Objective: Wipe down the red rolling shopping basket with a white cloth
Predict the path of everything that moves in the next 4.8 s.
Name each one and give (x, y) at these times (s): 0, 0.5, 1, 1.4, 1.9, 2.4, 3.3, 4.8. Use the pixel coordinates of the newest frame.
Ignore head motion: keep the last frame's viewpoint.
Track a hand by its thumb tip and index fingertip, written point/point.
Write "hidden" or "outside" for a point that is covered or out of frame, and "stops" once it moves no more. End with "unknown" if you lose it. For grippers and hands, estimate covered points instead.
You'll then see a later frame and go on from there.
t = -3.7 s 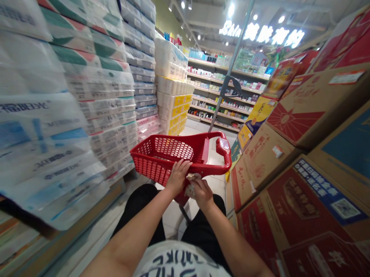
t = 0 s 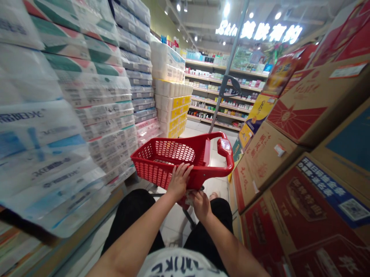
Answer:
white cloth: (190, 197) (191, 193) (192, 192) (193, 190) (194, 187) (195, 185) (194, 190) (194, 191)
right hand: (192, 197)/(187, 195) (193, 193)/(188, 191) (195, 189)/(190, 186) (198, 187)/(193, 182) (200, 185)/(194, 180) (201, 184)/(196, 178) (198, 186)/(192, 182) (199, 188)/(193, 183)

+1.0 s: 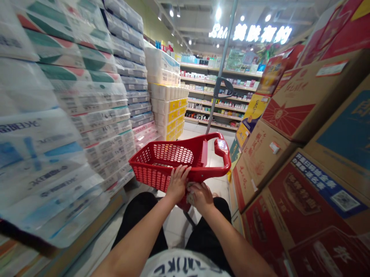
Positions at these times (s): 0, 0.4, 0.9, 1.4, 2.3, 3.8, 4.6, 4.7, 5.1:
white cloth: (190, 195) (191, 192) (192, 189) (192, 187) (192, 192) stops
right hand: (194, 191)/(188, 188) (197, 189)/(191, 184) (198, 187)/(191, 182) (199, 185)/(193, 180) (196, 188)/(190, 184) (197, 190)/(191, 185) stops

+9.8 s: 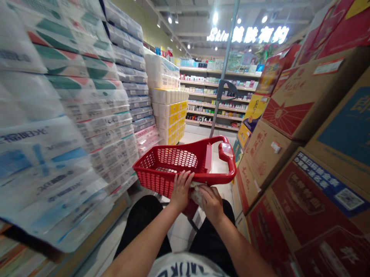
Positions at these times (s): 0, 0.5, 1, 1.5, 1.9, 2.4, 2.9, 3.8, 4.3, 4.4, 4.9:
white cloth: (197, 195) (196, 196) (196, 198) (197, 197) (196, 198) (196, 199) (195, 202) (195, 208) (195, 209) stops
right hand: (203, 192)/(196, 187) (203, 193)/(196, 189) (202, 194)/(195, 189) (204, 193)/(196, 189) (203, 194)/(196, 190) (203, 194)/(195, 189) (202, 198)/(195, 192) (202, 207)/(194, 201) (202, 207)/(193, 202) stops

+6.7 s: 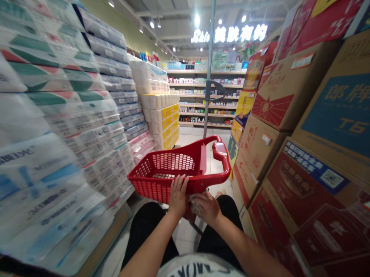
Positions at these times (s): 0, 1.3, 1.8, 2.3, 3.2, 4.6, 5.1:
white cloth: (196, 205) (196, 218) hidden hidden (197, 217) hidden (197, 222)
right hand: (198, 202)/(193, 201) (200, 212)/(193, 211) unknown

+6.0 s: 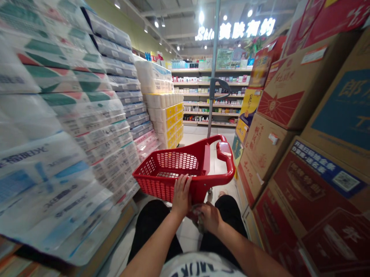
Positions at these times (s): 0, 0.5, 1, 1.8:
white cloth: (200, 219) (199, 215) (199, 208) (202, 201)
right hand: (202, 213)/(194, 211) (202, 212)/(194, 208) (201, 202)/(194, 199) (206, 195)/(199, 191)

